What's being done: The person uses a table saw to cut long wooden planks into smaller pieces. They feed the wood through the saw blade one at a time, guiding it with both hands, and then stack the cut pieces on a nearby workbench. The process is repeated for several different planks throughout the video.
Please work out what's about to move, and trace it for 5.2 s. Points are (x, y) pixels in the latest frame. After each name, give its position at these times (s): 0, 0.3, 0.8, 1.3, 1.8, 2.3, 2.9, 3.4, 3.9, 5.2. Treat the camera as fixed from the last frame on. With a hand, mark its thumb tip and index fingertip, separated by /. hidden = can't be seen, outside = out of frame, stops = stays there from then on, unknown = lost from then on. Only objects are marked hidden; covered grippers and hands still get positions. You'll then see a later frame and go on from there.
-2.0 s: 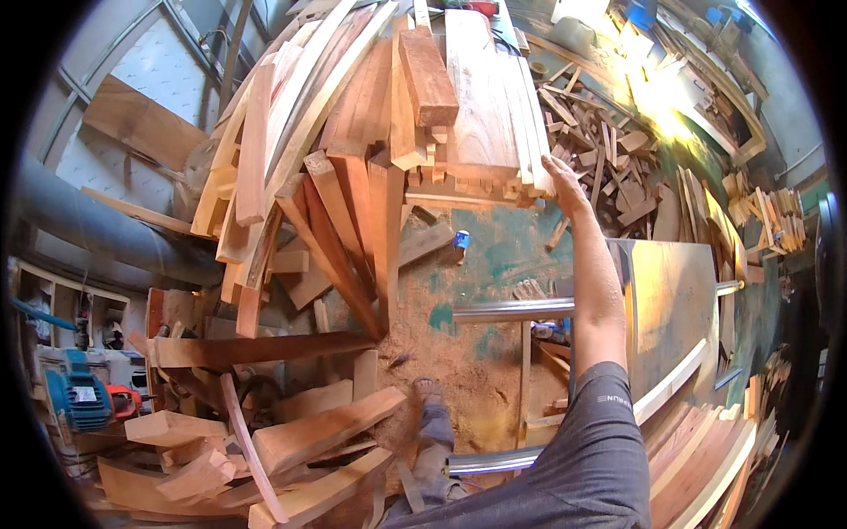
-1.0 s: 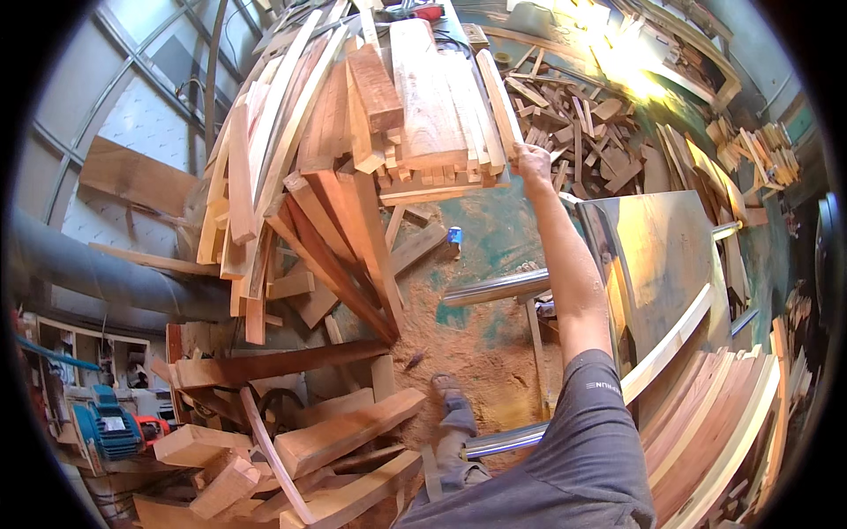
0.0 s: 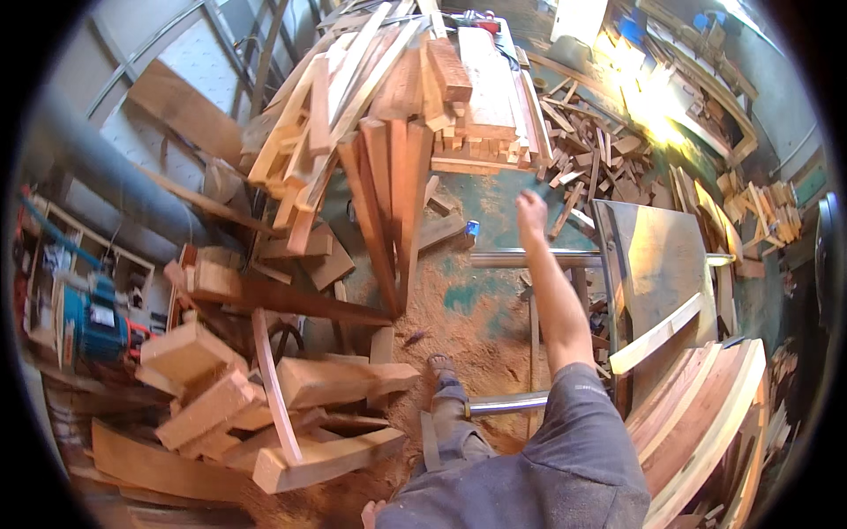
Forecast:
thick wooden beam: (331, 459) (331, 459) (331, 459) (331, 459) (331, 459) (326, 439) (325, 448) (322, 450) (367, 462) (396, 352)
left hand: (381, 487)/(378, 494) (389, 511)/(387, 517) (382, 514)/(380, 521) (373, 503)/(373, 512) (306, 490)/(284, 491) (298, 462)/(266, 447) (297, 469)/(265, 455) (301, 473)/(267, 456) (356, 499)/(320, 481) (365, 411)/(325, 391)
right hand: (516, 200)/(518, 192) (468, 338)/(466, 333) (454, 387)/(452, 381) (449, 379)/(446, 380) (437, 409)/(435, 408) (440, 465)/(437, 462) (430, 461)/(432, 457) (422, 448)/(423, 443) (375, 498)/(335, 470) (386, 374)/(343, 361)

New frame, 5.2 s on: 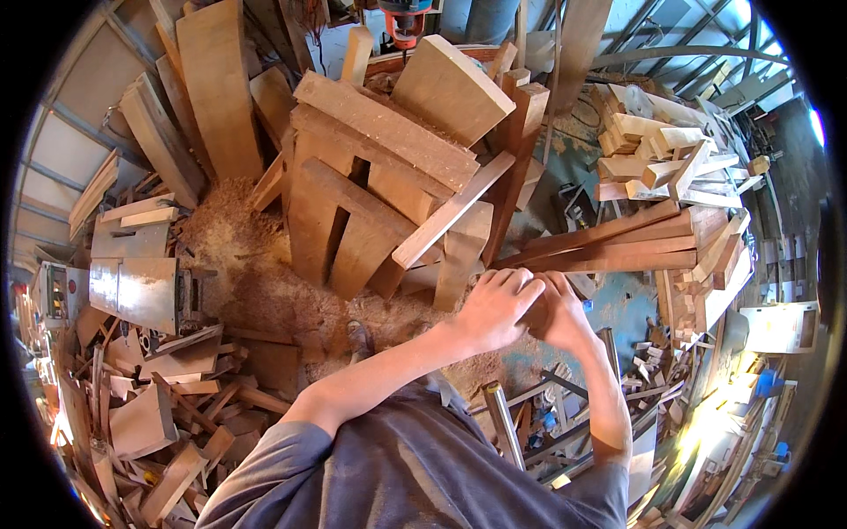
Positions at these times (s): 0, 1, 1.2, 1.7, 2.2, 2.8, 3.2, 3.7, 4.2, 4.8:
reddish-brown wooden plank: (386, 128) (374, 121) (328, 149) (185, 313) (184, 373) (176, 293) (149, 271) (137, 265) (149, 267) (142, 283)
thick wooden beam: (532, 309) (475, 299) (475, 299) hidden hidden hidden hidden hidden hidden hidden
left hand: (523, 326)/(538, 286) (298, 374)/(283, 361) (284, 380)/(271, 368) (192, 340)/(203, 322) (175, 391)/(183, 371) (167, 296)/(178, 288) (138, 279)/(147, 265) (134, 279)/(139, 259) (136, 298)/(151, 293) (141, 312)/(151, 310)
right hand: (539, 320)/(537, 278) (441, 171)/(445, 128) (379, 198)/(388, 166) (230, 350)/(234, 308) (213, 379)/(214, 355) (205, 272)/(217, 278) (181, 255)/(194, 251) (169, 270)/(156, 240) (155, 253)/(158, 228) (151, 263)/(144, 247)

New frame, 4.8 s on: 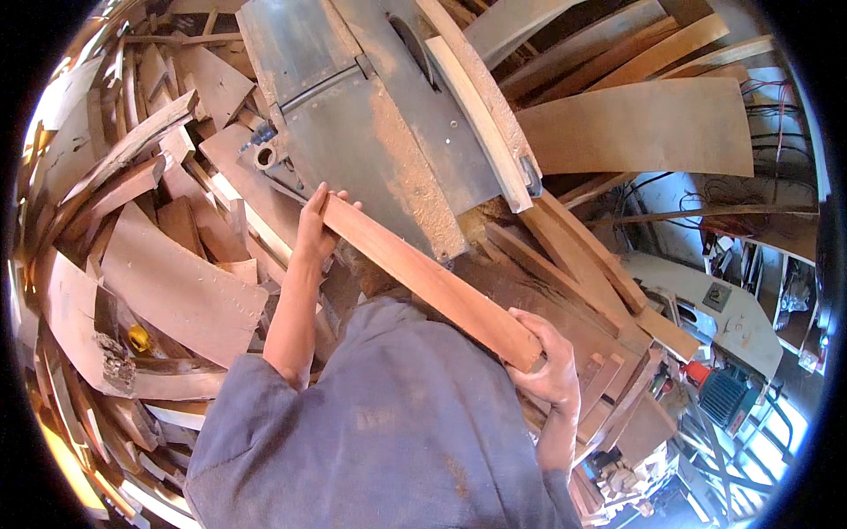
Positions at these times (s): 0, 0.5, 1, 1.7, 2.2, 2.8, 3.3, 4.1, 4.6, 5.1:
reddish-brown wooden plank: (431, 280) (463, 272) (482, 233) (481, 193) (471, 179) (473, 178) (473, 172) (464, 149) (463, 142) (460, 136)
left hand: (323, 185)/(337, 194) (335, 187)/(361, 189) (465, 216)/(455, 201) (476, 191)/(467, 174) (462, 176)/(452, 160) (462, 172)/(454, 155) (459, 167)/(448, 153) (450, 147)/(436, 133) (449, 139)/(438, 130) (446, 131)/(432, 121)
right hand: (511, 363)/(519, 319) (535, 352)/(546, 312) (532, 309)/(518, 289) (517, 259)/(507, 253) (511, 246)/(506, 240) (507, 262)/(502, 265) (506, 256)/(498, 274) (500, 234)/(495, 253) (499, 228)/(494, 247) (496, 220)/(492, 240)

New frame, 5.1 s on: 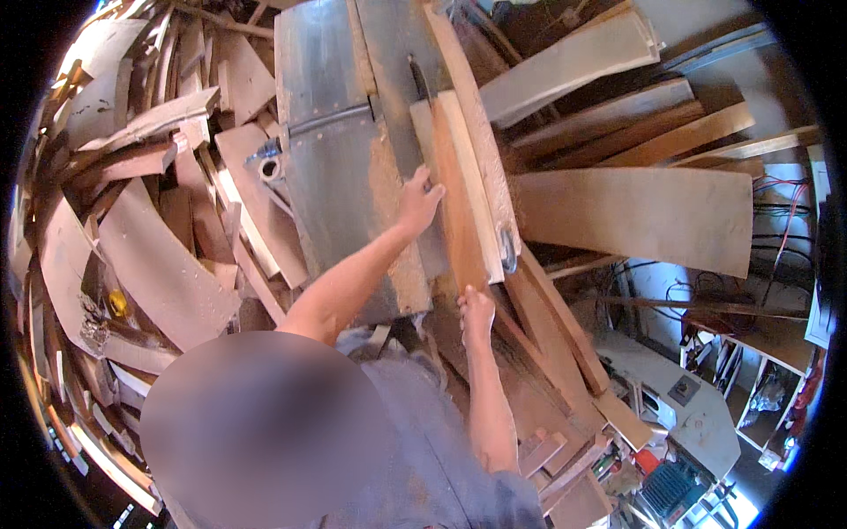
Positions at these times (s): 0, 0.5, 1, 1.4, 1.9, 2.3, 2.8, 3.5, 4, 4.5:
reddish-brown wooden plank: (453, 196) (450, 188) (448, 180) (447, 175) (444, 167) (441, 159) (440, 150) (437, 140) (434, 134) (434, 129)
left hand: (440, 188)/(430, 175) (445, 210)/(435, 194) (446, 222)/(443, 206) (443, 217)/(441, 197) (442, 265)/(445, 240) (447, 261)/(445, 235) (443, 250)/(444, 226) (444, 240)/(442, 213) (441, 230)/(440, 204) (439, 225)/(437, 197)
right hand: (469, 285)/(461, 303) (469, 277)/(461, 293) (467, 270)/(457, 286) (465, 264)/(454, 282) (463, 254)/(454, 271) (462, 248)/(452, 266) (460, 238)/(452, 255) (457, 227)/(449, 244) (455, 219)/(447, 238) (453, 212)/(446, 230)

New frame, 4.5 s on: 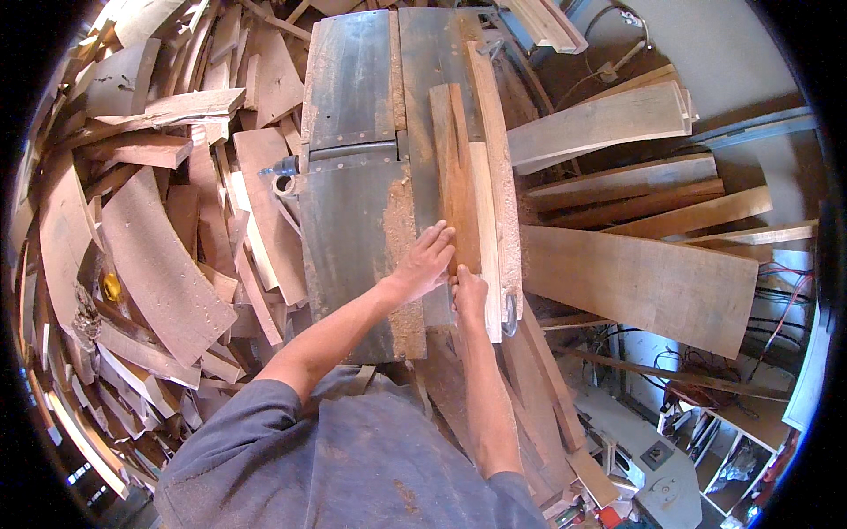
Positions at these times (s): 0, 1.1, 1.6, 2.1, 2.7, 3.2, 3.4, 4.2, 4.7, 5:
reddish-brown wooden plank: (457, 177) (454, 165) (453, 159) (453, 155) (451, 149) (451, 144) (450, 142) (450, 140) (449, 135) (449, 132)
left hand: (446, 276)/(449, 250) (445, 265)/(447, 234) (444, 259)/(447, 228) (444, 251)/(446, 221) (440, 243)/(444, 215) (440, 236)/(443, 209) (440, 235)/(444, 207) (443, 235)/(444, 202) (442, 230)/(444, 196) (441, 226)/(444, 193)
right hand: (461, 264)/(451, 280) (460, 251)/(450, 268) (459, 245)/(449, 262) (459, 239)/(450, 255) (457, 231)/(449, 247) (456, 226)/(448, 241) (456, 224)/(448, 239) (478, 239)/(474, 217) (477, 233)/(474, 212) (477, 230)/(474, 209)

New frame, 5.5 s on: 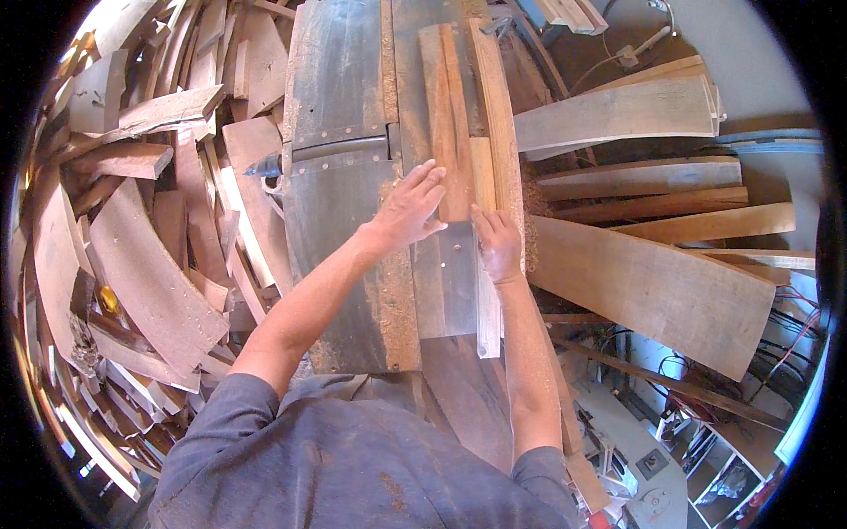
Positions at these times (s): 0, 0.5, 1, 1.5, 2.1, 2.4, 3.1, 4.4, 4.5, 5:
reddish-brown wooden plank: (446, 120) (447, 115) (450, 129) (449, 114) (445, 102) (445, 95) (421, 21) (291, 245) (305, 267) (427, 310)
narrow reddish-brown wood strip: hidden hidden hidden hidden hidden hidden (458, 21) (377, 290) (370, 295) (343, 316)
left hand: (437, 224)/(441, 189) (437, 218)/(441, 183) (439, 215)/(441, 180) (436, 210)/(437, 176) (433, 201)/(436, 167) (433, 195)/(436, 160) (410, 100)/(413, 84) (258, 234)/(308, 236) (272, 254)/(318, 258) (430, 319)/(426, 306)
right hand: (478, 230)/(475, 207) (479, 223)/(475, 200) (483, 218)/(479, 205) (481, 215)/(476, 199) (478, 204)/(475, 188) (477, 198)/(473, 183) (487, 96)/(470, 75) (405, 373)/(417, 349) (385, 370)/(394, 349) (433, 421)/(452, 394)

